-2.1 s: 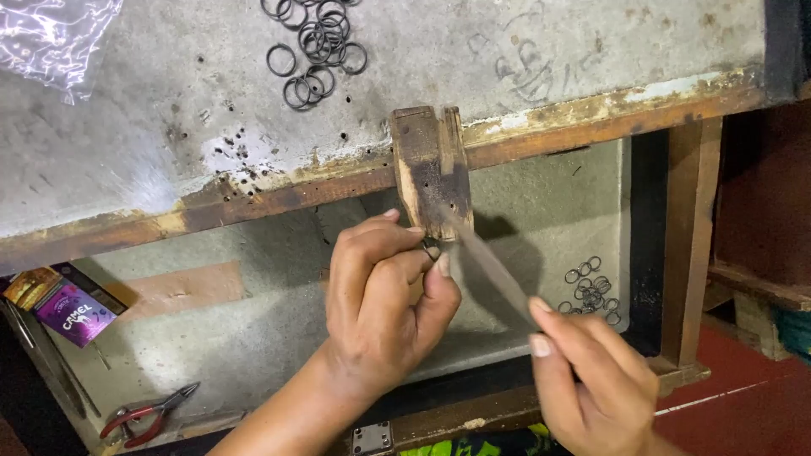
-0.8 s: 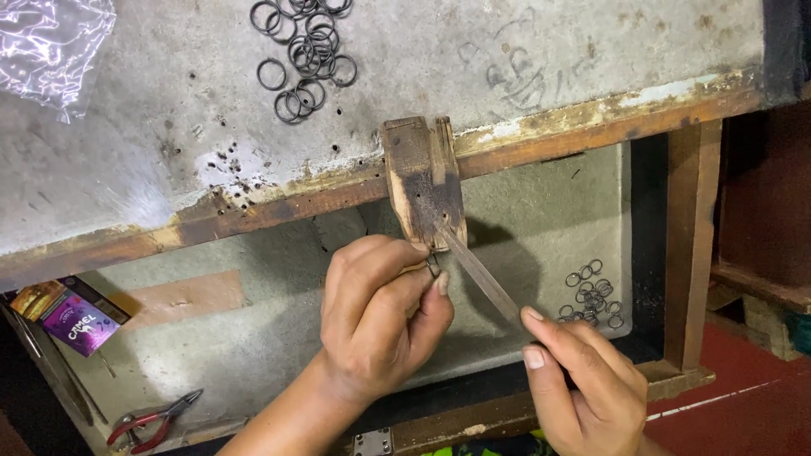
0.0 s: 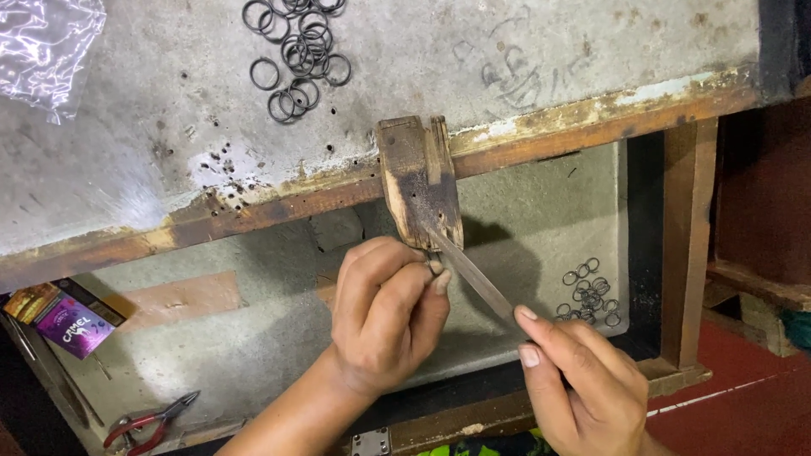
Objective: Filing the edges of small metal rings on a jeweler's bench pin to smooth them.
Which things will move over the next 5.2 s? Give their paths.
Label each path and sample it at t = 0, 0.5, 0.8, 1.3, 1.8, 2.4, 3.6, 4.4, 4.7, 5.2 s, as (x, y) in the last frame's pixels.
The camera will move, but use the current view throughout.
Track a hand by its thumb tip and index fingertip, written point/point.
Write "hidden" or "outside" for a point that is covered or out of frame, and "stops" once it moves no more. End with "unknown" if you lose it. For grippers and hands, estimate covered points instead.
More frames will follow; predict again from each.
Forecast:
metal hand file: (482, 284) (470, 281) (470, 279) (498, 280) (471, 270) (481, 277) (486, 280) (457, 262) (472, 278) (467, 251)
small dark metal ring: (433, 263) (429, 262) (429, 263) (428, 263) (422, 256) (417, 265) (423, 260) stops
left hand: (441, 279)/(425, 271) (438, 271)/(420, 277) (434, 271)/(421, 282) (431, 269)/(414, 306) (425, 263)/(408, 300) (415, 272)/(398, 318) (426, 278)/(413, 262) (434, 274)/(417, 263) stops
right hand: (528, 344)/(527, 310) (524, 341)/(513, 312) (528, 337)/(517, 316) (544, 344)/(538, 313) (534, 326)/(519, 305) (533, 339)/(529, 309) (539, 347)/(532, 312) (522, 323)/(508, 299) (531, 337)/(524, 310) (529, 325)/(529, 295)

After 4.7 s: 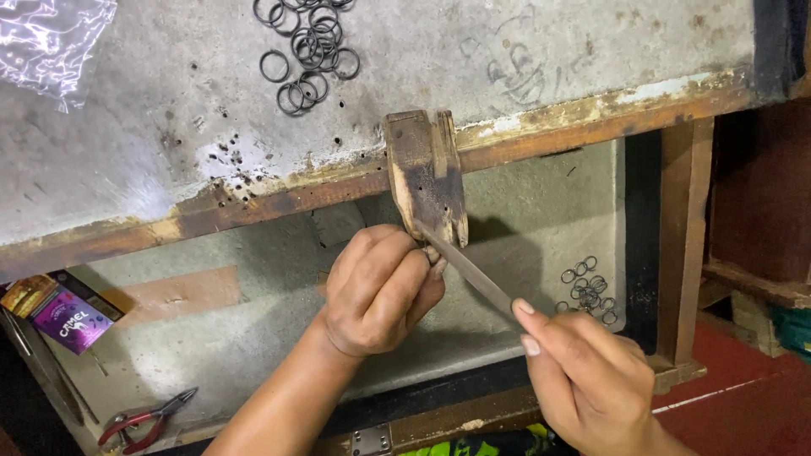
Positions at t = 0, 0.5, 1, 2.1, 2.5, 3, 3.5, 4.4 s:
metal hand file: (474, 275) (470, 247) (441, 229) (441, 221) (406, 192) (411, 207) (423, 218) (450, 244)
right hand: (532, 332)/(526, 305) (530, 320)/(530, 290) (505, 309)/(502, 276) (498, 306)/(498, 273) (473, 273)/(466, 241) (477, 283)/(469, 256) (482, 289)/(474, 260) (499, 318)/(502, 283)

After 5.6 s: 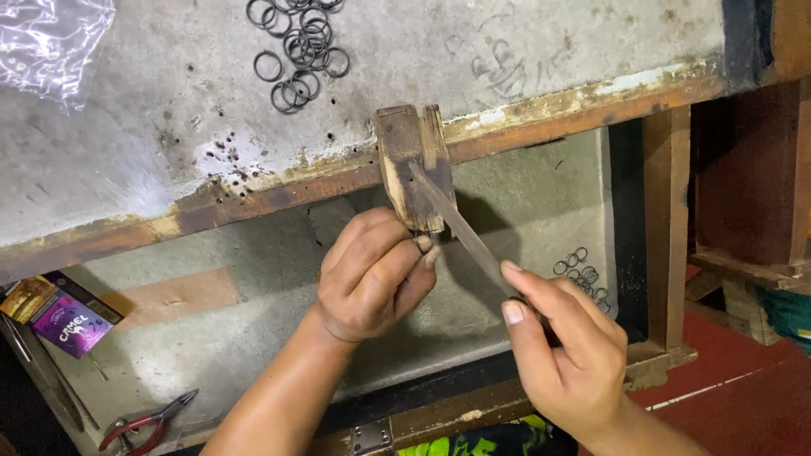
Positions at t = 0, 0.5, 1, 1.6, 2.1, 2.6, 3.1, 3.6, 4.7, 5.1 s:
metal hand file: (465, 234) (488, 271) (478, 281) (459, 252) (451, 227) (437, 232) (449, 246) (455, 247) (505, 272) (513, 281)
small dark metal ring: (424, 242) (421, 244) (422, 242) (422, 243) (422, 241) (423, 241) (424, 241) (424, 241) (486, 374) (476, 355)
left hand: (432, 254)/(418, 248) (428, 255)/(415, 248) (431, 254)/(414, 249) (432, 251)/(417, 248) (432, 249)/(416, 248) (432, 251)/(416, 249) (433, 250)/(415, 250) (434, 250)/(418, 248) (497, 410)/(487, 386) (463, 383)/(467, 351)
right hand: (511, 306)/(512, 267) (530, 333)/(538, 300) (525, 338)/(528, 311) (520, 318)/(521, 288) (514, 301)/(517, 268) (502, 293)/(498, 265) (510, 302)/(507, 284) (515, 306)/(516, 278) (505, 360)/(497, 358) (499, 362)/(485, 346)

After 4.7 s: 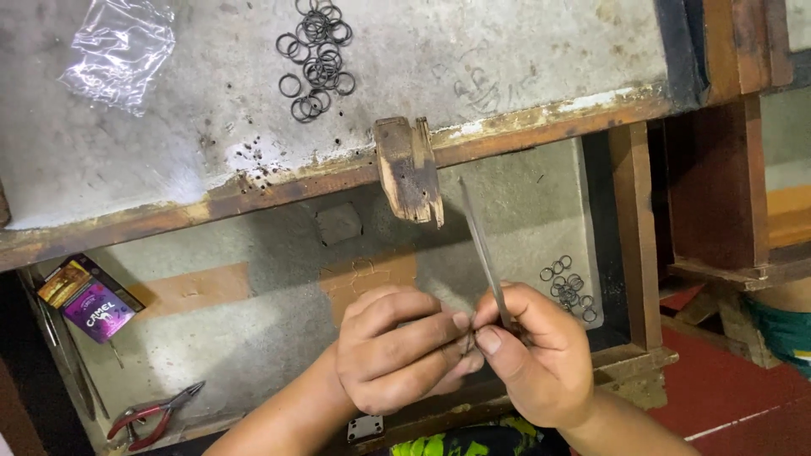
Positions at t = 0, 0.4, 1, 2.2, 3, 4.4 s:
metal hand file: (485, 256) (491, 262) (496, 263) (515, 264) (532, 259) (533, 296)
small dark metal ring: (466, 339) (458, 322) (459, 320) (463, 291) (464, 300) (466, 316)
left hand: (472, 362)/(465, 343) (444, 339)/(449, 315) (443, 332)/(450, 313) (450, 299)/(455, 288) (450, 305)/(455, 303) (455, 328)/(458, 315)
right hand: (484, 329)/(479, 333) (478, 330)/(468, 321) (479, 327)/(471, 318) (475, 299)/(475, 286) (482, 306)/(480, 293) (486, 315)/(481, 301)

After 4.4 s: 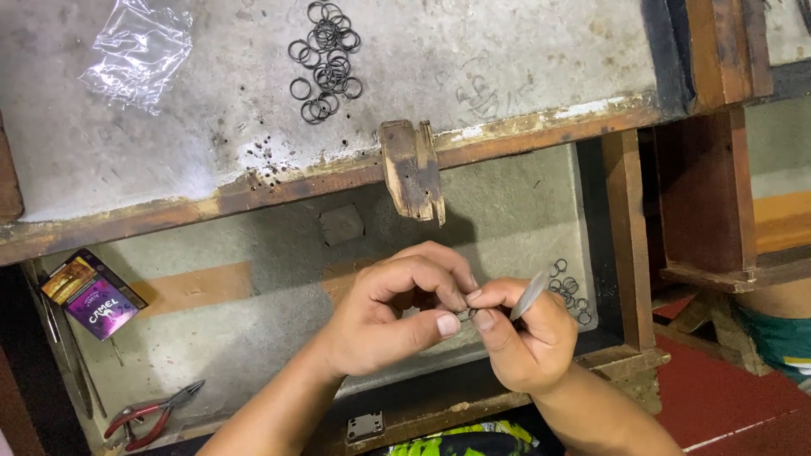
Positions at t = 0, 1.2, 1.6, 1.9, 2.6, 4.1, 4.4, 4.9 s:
metal hand file: (530, 295) (558, 268) (568, 286) (548, 309) (513, 287) (464, 259) (469, 264) (469, 265)
small dark metal ring: (465, 313) (481, 312) (471, 304) (466, 305) (461, 288) (414, 232) stops
left hand: (455, 322)/(457, 310) (474, 326)/(468, 312) (458, 310)/(460, 295) (456, 308)/(464, 289) (454, 290)/(460, 278) (419, 238)/(425, 246) stops
right hand: (484, 313)/(479, 300) (492, 304)/(485, 294) (493, 310)/(489, 301) (485, 316)/(483, 306) (473, 308)/(476, 298) (509, 324)/(505, 285) (523, 324)/(517, 296) (522, 323)/(515, 295)

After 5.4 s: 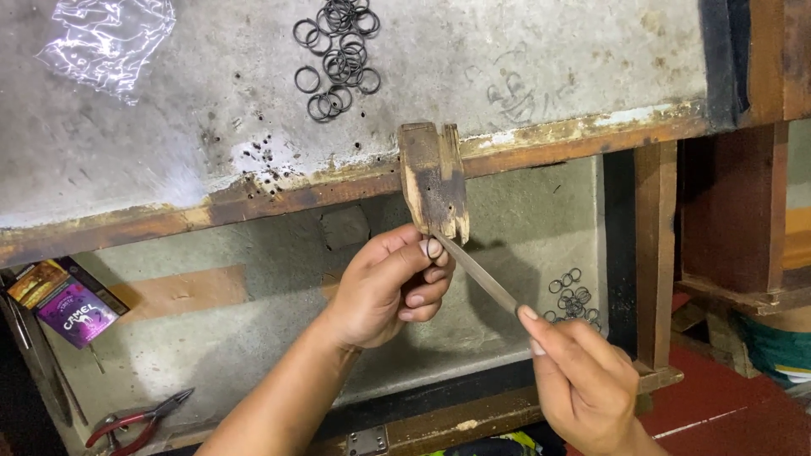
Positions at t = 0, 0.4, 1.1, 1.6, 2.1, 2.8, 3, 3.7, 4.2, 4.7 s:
metal hand file: (480, 275) (478, 271) (459, 248) (477, 247) (453, 242) (419, 211) (470, 214) (483, 259) (464, 235) (446, 216)
small dark metal ring: (433, 247) (433, 247) (434, 244) (434, 247) (435, 245) (434, 243) (434, 244) (474, 311) (470, 287) (452, 249)
left hand: (437, 248)/(439, 264) (438, 249)/(435, 265) (438, 249)/(433, 265) (442, 249)/(433, 267) (441, 249)/(442, 265) (438, 245)/(437, 259) (441, 248)/(440, 264) (468, 318)/(459, 299) (462, 295)/(447, 298) (441, 250)/(443, 265)
right hand: (538, 338)/(531, 312) (532, 330)/(530, 308) (518, 305)/(509, 289) (527, 315)/(523, 285) (512, 299)/(504, 279) (491, 272)/(471, 252) (513, 279)/(513, 241) (491, 319)/(489, 300) (511, 307)/(489, 276) (504, 261)/(488, 262)

